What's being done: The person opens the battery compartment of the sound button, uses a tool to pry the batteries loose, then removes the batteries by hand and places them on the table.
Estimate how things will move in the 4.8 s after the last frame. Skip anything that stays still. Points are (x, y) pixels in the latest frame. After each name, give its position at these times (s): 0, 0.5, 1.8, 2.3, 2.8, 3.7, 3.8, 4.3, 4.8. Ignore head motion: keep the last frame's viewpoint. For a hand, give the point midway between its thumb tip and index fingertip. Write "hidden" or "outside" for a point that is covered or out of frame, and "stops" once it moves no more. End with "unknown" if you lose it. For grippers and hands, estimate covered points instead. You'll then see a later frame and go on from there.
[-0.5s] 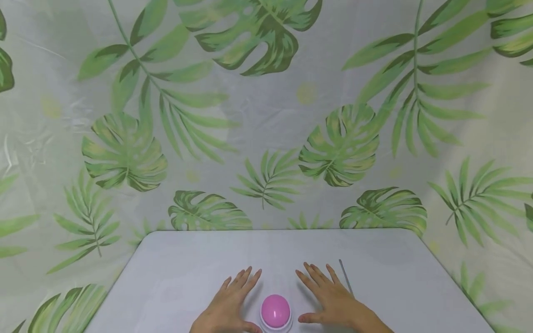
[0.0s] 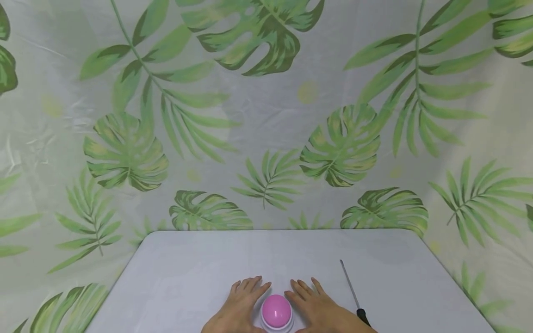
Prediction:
pink and white sound button: (277, 314) (277, 315) (277, 305) (278, 292) (278, 287) (278, 280) (278, 281) (280, 286) (279, 295)
white battery cover: hidden hidden hidden hidden (275, 282) (272, 274) (272, 275) (275, 278) (271, 292)
left hand: (274, 305) (276, 312) (275, 296) (276, 278) (273, 272) (274, 278) (274, 278) (279, 284) (277, 292)
right hand: (291, 309) (288, 311) (291, 302) (292, 296) (294, 287) (289, 281) (288, 282) (287, 287) (289, 291)

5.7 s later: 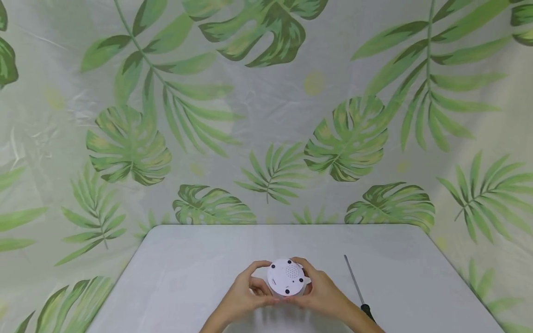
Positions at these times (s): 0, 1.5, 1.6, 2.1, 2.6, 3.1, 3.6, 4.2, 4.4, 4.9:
pink and white sound button: (286, 277) (284, 286) (284, 287) (284, 287) (284, 295) stops
white battery cover: (278, 280) (284, 294) (284, 293) (284, 294) (282, 301) (281, 302) stops
left hand: (280, 277) (285, 284) (285, 284) (286, 286) (287, 292) stops
right hand: (289, 279) (291, 284) (291, 282) (288, 283) (288, 290) (287, 293) (286, 295) stops

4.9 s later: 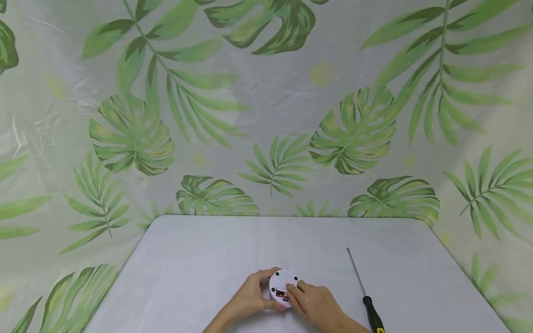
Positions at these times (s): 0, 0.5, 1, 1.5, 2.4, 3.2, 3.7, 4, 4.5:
white battery cover: (283, 297) (285, 297) (289, 294) (309, 275) (337, 249) stops
black and yellow screwdriver: (364, 292) (364, 292) (364, 292) (364, 292) (364, 292) (364, 292) (364, 292) (367, 296) (376, 288)
right hand: (289, 290) (290, 291) (294, 288) (321, 256) (345, 253) (343, 255) (356, 288) (363, 301) (377, 296)

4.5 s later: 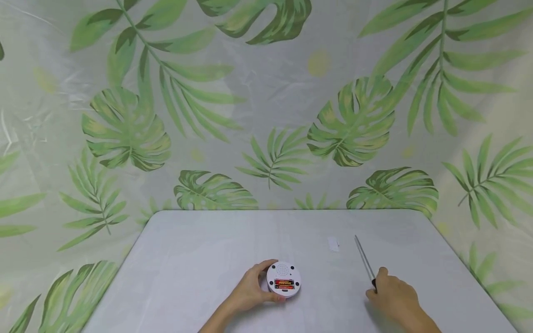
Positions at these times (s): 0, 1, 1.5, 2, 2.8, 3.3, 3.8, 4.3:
black and yellow screwdriver: (374, 281) (344, 271) (337, 267) (342, 262) (350, 275) (351, 272) (347, 270) (346, 269)
right hand: (376, 287) (354, 269) (342, 266) (349, 262) (358, 274) (359, 271) (355, 270) (352, 269)

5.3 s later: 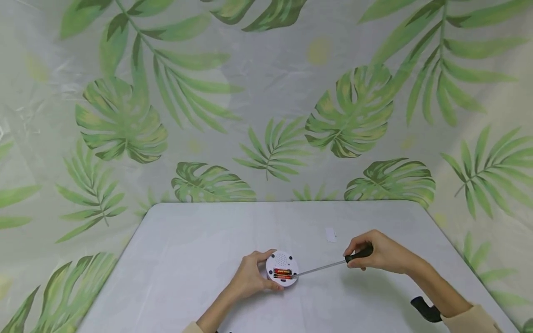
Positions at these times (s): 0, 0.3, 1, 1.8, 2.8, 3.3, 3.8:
black and yellow screwdriver: (344, 261) (344, 263) (346, 270) (348, 272) (353, 269) (375, 233) (374, 242)
right hand: (349, 261) (352, 261) (354, 268) (355, 271) (360, 267) (381, 237) (382, 244)

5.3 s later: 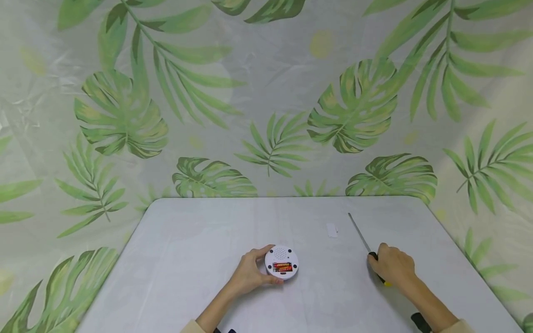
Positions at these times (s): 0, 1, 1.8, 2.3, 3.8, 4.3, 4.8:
red battery: (282, 265) (282, 264) (282, 265) (283, 265) (365, 207) (395, 218) (393, 221)
right hand: (377, 260) (296, 260) (295, 259) (292, 258) (364, 208) (395, 219) (395, 224)

